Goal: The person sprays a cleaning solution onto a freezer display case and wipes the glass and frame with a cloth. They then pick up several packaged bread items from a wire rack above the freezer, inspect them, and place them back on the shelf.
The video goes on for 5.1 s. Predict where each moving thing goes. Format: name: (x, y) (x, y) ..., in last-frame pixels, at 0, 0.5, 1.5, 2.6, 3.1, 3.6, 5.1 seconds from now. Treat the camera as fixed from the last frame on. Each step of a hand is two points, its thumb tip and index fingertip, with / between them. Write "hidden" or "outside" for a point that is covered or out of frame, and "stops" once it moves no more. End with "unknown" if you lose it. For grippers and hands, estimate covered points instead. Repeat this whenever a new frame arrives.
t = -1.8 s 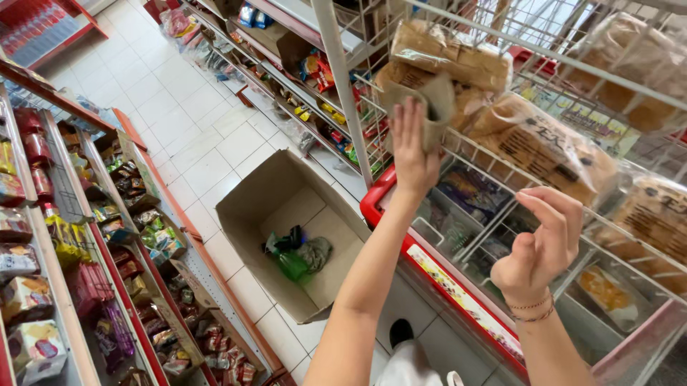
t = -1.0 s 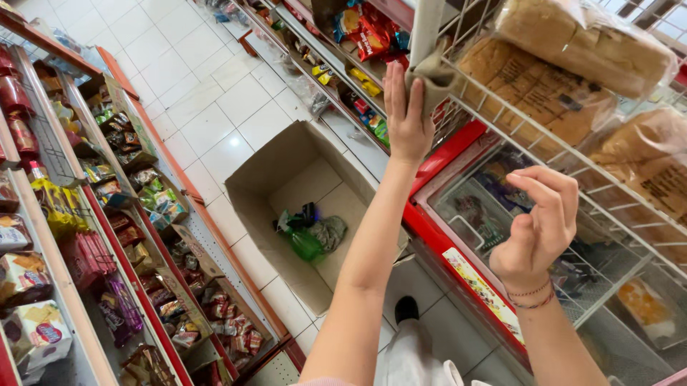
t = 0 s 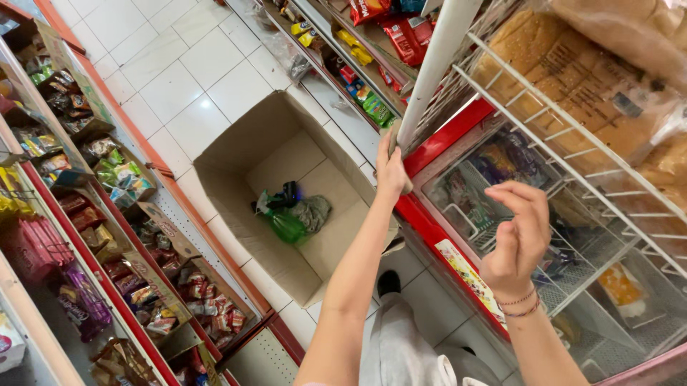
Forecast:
plain olive-tan cloth: (397, 150) (388, 146) (445, 232) (425, 338) (317, 207) (315, 188) outside
green checked cloth: (312, 212) (312, 212) (312, 212) (312, 212) (312, 212) (313, 206) outside
left hand: (399, 144)/(392, 122) (402, 169)/(422, 141) (425, 258)/(444, 234) (393, 314)/(380, 295) (326, 222)/(320, 211) (325, 210)/(321, 210) outside
right hand: (505, 217)/(492, 193) (507, 225)/(492, 202) (549, 280)/(532, 262) (429, 322)/(424, 296) (338, 203)/(343, 188) (340, 191)/(347, 174) outside

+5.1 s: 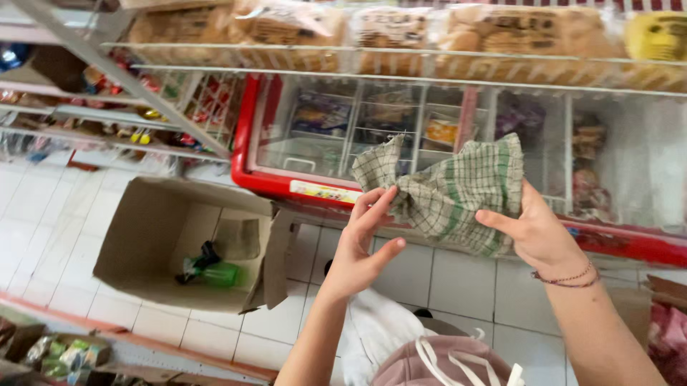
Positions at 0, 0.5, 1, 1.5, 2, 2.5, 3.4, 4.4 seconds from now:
green checked cloth: (451, 193) outside outside outside outside outside outside outside
left hand: (408, 246)/(397, 188) (651, 221)/(658, 200) outside outside outside outside outside outside
right hand: (477, 214)/(478, 166) outside outside outside outside outside outside outside

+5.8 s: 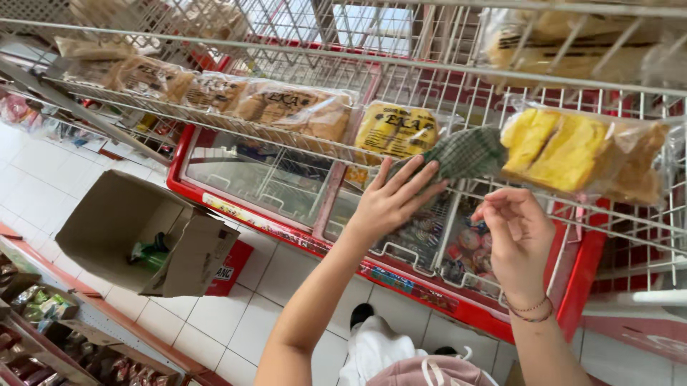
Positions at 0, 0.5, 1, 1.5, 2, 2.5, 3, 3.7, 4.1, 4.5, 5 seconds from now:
green checked cloth: (451, 159) (378, 154) (301, 163) (314, 161) (260, 146) (197, 120) (170, 122) (132, 135) (237, 182) (200, 167) (192, 179)
left hand: (419, 198)/(443, 178) (378, 207)/(390, 173) (310, 174)/(302, 159) (322, 180)/(330, 165) (264, 163)/(266, 145) (203, 136)/(196, 120) (176, 142)/(178, 129) (148, 149)/(122, 129) (238, 194)/(240, 171) (214, 175)/(206, 153) (207, 186)/(195, 171)
right hand: (488, 207)/(489, 200) (433, 175)/(436, 167) (399, 172)/(399, 172) (366, 177)/(367, 172) (299, 156)/(301, 157) (206, 128)/(206, 125) (151, 119)/(153, 121) (156, 161)/(154, 158) (236, 197)/(237, 193) (249, 198)/(249, 194) (256, 206)/(257, 203)

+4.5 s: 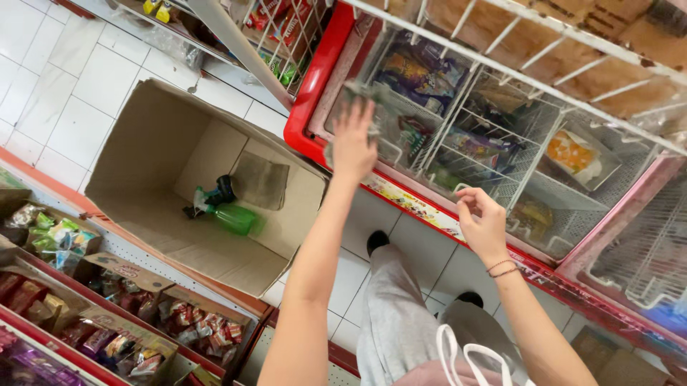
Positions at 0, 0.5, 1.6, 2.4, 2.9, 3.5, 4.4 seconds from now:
green checked cloth: (354, 120) (341, 141) (550, 165) (583, 283) (686, 325) outside outside
left hand: (376, 136)/(372, 98) (364, 156)/(350, 130) (546, 192)/(582, 165) (566, 302)/(620, 300) (671, 334)/outside outside outside
right hand: (462, 202)/(460, 194) (471, 215)/(470, 209) (595, 292)/(598, 286) (626, 316)/(625, 311) outside outside outside

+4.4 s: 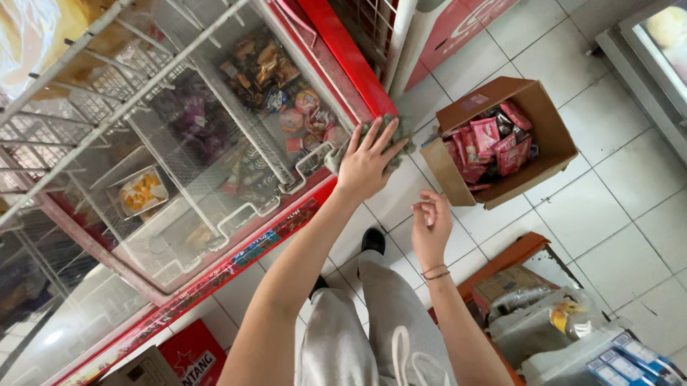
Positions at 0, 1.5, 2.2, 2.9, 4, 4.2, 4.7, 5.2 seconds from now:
green checked cloth: (374, 146) (208, 279) outside outside (156, 320) (199, 287) (301, 205) (354, 134)
left hand: (391, 165)/(405, 137) (247, 283)/(216, 261) outside outside (191, 320)/(175, 304) (228, 294)/(222, 275) (328, 217)/(337, 190) (386, 147)/(400, 119)
right hand: (417, 206)/(421, 196) (249, 275)/(243, 269) (123, 364)/(114, 362) outside (158, 323)/(151, 319) (203, 301)/(198, 294) (352, 242)/(350, 233) (413, 246)/(412, 237)

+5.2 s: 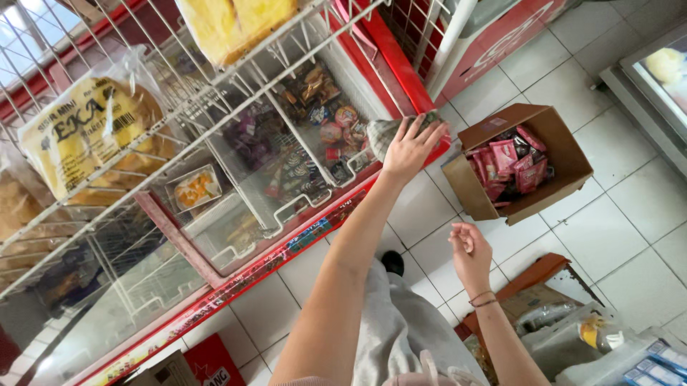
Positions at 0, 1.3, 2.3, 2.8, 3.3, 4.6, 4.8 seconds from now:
yellow bread packet: (238, 21) (271, 16) (235, 28) (237, 30) (250, 20) (252, 61) (249, 64)
left hand: (430, 146)/(446, 120) (272, 40)/outside (153, 42)/(118, 9) (130, 71)/(117, 64) (106, 44)/(97, 58) (149, 105)/(156, 110) (151, 108)/(156, 109)
right hand: (455, 236)/(454, 228) (333, 6)/(345, 1) outside (272, 46)/outside (259, 18)/outside (274, 25)/(262, 19) (262, 33)/(252, 27)

